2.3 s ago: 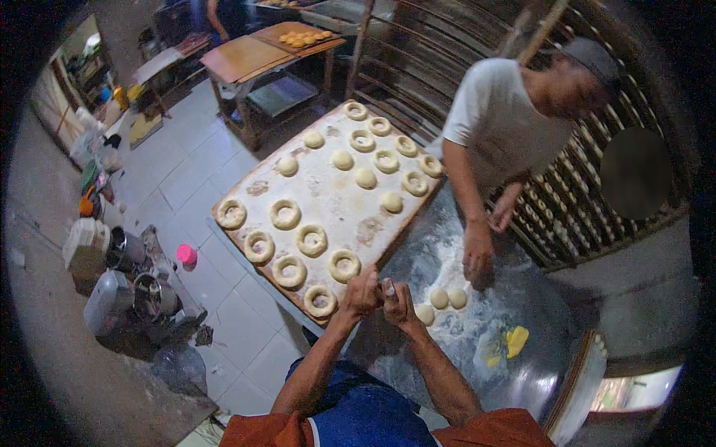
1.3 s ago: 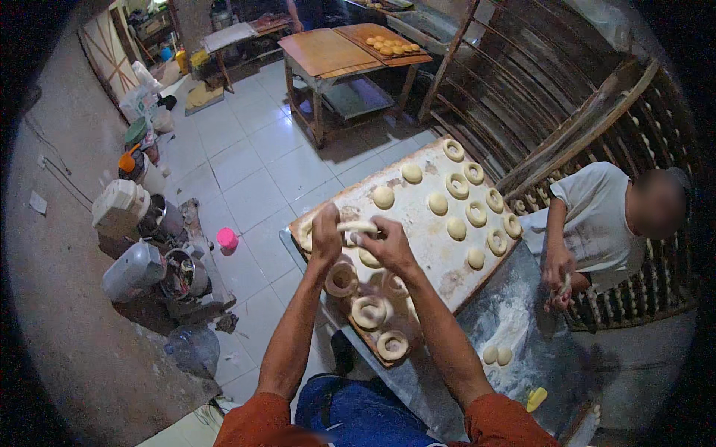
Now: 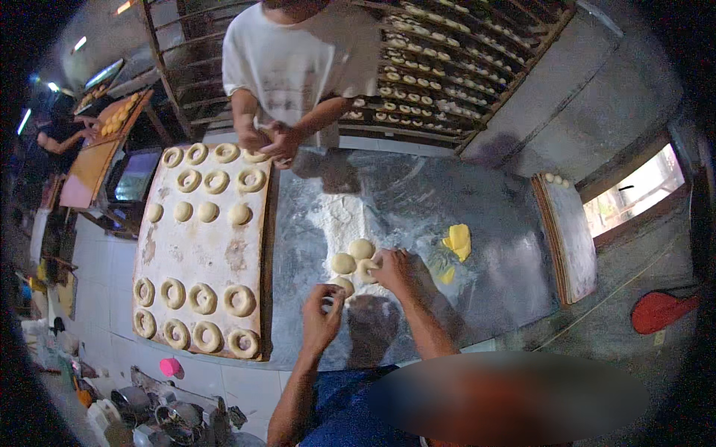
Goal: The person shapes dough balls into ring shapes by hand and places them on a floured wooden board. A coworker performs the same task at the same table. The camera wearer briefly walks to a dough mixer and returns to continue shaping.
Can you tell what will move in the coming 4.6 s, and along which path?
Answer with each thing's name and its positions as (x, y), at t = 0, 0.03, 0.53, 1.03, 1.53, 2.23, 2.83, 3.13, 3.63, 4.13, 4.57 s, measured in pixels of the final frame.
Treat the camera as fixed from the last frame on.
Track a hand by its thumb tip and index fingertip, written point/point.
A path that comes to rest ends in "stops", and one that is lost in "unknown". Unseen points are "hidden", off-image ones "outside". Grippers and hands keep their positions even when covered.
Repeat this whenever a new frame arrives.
dough piece shaped into a ring: (366, 269) (366, 270) (397, 285) (409, 289) (400, 289) (365, 298) (308, 293) (280, 280) (254, 248) (247, 249) (247, 249)
dough piece shaped into a ring: (361, 249) (361, 249) (361, 249) (361, 249) (361, 249) (361, 249) (361, 249) (361, 249) (369, 250) (377, 251) (390, 273)
left hand: (334, 293)/(332, 290) (345, 290)/(342, 287) (398, 285)/(393, 280) (408, 293)/(397, 279) (382, 279)/(386, 290) (341, 286)/(354, 292) (293, 281)/(297, 290) (268, 271)/(267, 278) (242, 243)/(238, 239) (302, 262)/(297, 254) (390, 275)/(386, 269)
right hand: (375, 270)/(380, 259) (375, 271)/(381, 260) (397, 290)/(401, 268) (417, 265)/(399, 274) (395, 279)/(395, 292) (365, 289)/(361, 291) (308, 291)/(309, 285) (276, 267)/(282, 278) (337, 240)/(336, 223) (378, 253)/(388, 245) (393, 282)/(401, 266)

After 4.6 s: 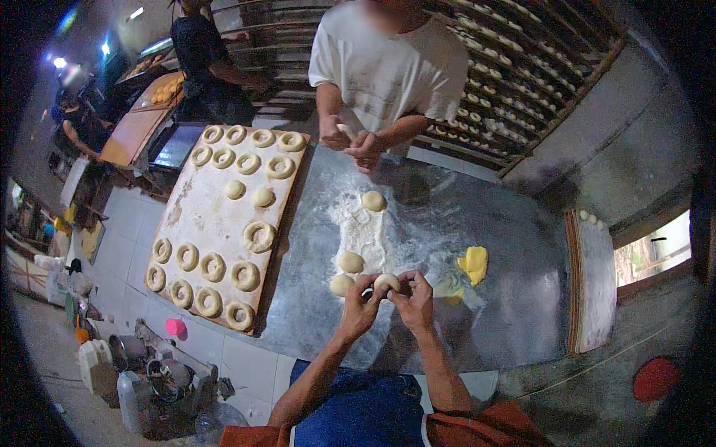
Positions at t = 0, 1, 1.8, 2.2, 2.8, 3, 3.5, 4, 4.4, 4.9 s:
dough piece shaped into a ring: (386, 283) (394, 297) (318, 294) (259, 273) (232, 235) (226, 232) stops
dough piece shaped into a ring: (350, 263) (350, 263) (350, 263) (350, 263) (350, 263) (350, 263) (362, 280) (392, 310) (375, 302) (356, 293)
left hand: (385, 285)/(384, 278) (375, 288)/(380, 289) (299, 280)/(309, 284) (250, 265)/(248, 271) (225, 230)/(220, 225) (227, 226)/(219, 217) (359, 283)/(360, 272) (394, 317)/(386, 293) (373, 291)/(375, 291) (336, 281)/(338, 289)
right hand: (389, 293)/(400, 278) (406, 279)/(397, 294) (317, 288)/(320, 292) (249, 265)/(258, 274) (308, 272)/(315, 253) (361, 269)/(366, 254) (365, 289)/(380, 270) (410, 290)/(390, 282) (392, 281)/(383, 295) (354, 287)/(355, 288)

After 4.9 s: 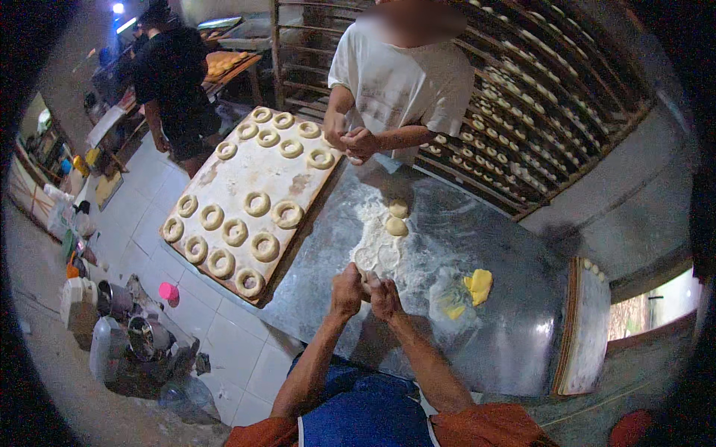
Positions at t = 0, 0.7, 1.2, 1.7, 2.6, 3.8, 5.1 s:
dough piece shaped into a ring: (366, 286) (275, 241) (229, 193) stops
dough piece shaped into a ring: (353, 277) (353, 277) (353, 277) (353, 277) (384, 307) (339, 276) (203, 180)
left hand: (350, 270)/(350, 279) (264, 228)/(265, 234) (223, 185)/(220, 189) (240, 187)/(234, 181) (380, 303)/(382, 298) (324, 261)/(331, 270) (190, 182)/(194, 192)
right hand: (367, 277)/(365, 282) (278, 231)/(282, 242) (239, 199)/(250, 178) (365, 283)/(367, 270) (385, 314)/(398, 289) (339, 260)/(343, 281) (199, 187)/(213, 184)

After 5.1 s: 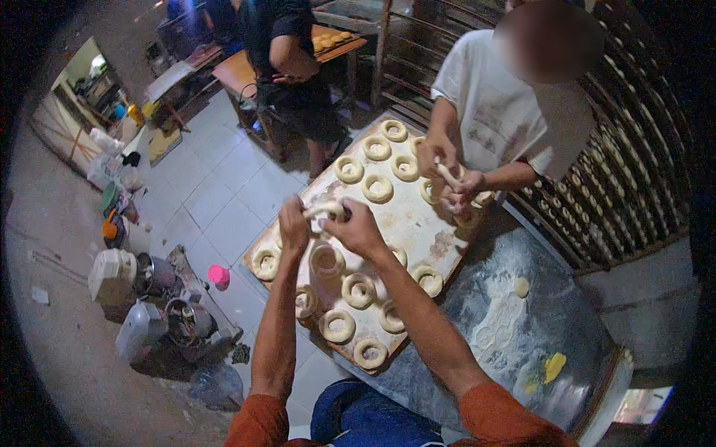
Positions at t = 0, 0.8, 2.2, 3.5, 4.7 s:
left hand: (297, 205)/(299, 218) (349, 300)/(343, 290) (82, 247)/(57, 223) (192, 341)/(193, 342) (131, 238)/(133, 236)
right hand: (319, 225)/(335, 220) (467, 381)/(468, 372) (306, 418)/(276, 415) (172, 182)/(176, 187) (231, 165)/(238, 167)

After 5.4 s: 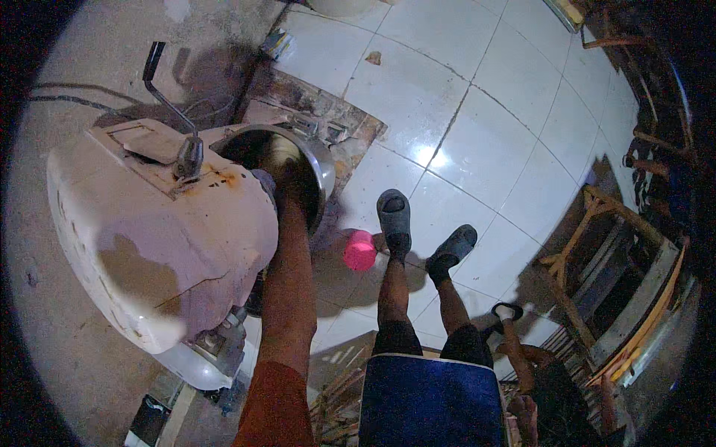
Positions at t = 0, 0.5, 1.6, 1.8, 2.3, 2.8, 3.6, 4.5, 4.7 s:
left hand: (289, 171)/(283, 165) (293, 184)/(283, 178) (179, 154)/(180, 141) (200, 124)/(189, 90) outside outside outside outside outside
right hand: (516, 400)/(512, 401) (530, 392)/(518, 390) (458, 401)/(459, 393) (439, 403)/(438, 397) outside outside outside outside outside

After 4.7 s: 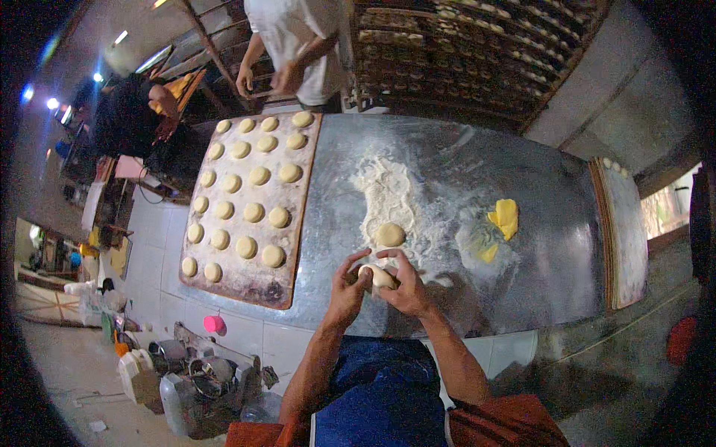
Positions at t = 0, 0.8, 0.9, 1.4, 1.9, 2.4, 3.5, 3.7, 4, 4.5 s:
dough piece shaped into a ring: (377, 275) (303, 282) (296, 283) (283, 283) (272, 282) stops
dough piece shaped into a ring: (273, 256) (273, 256) (273, 256) (273, 256) (273, 256) (279, 255) (417, 260) (421, 264) (419, 273) (387, 269)
left hand: (371, 272)/(369, 254) (293, 267)/(298, 274) (282, 267)/(290, 275) (276, 285)/(278, 291) (263, 274)/(262, 276) (258, 262)/(250, 256) (416, 261)/(415, 259) (416, 263)/(417, 256) (410, 274)/(407, 255) (369, 251)/(382, 254)
right hand: (376, 290)/(380, 258) (307, 267)/(314, 281) (306, 269)/(310, 278) (285, 296)/(288, 286) (273, 291)/(281, 272) (285, 255)/(283, 238) (418, 272)/(426, 255) (420, 272)/(428, 254) (427, 257)/(413, 259) (399, 251)/(392, 262)

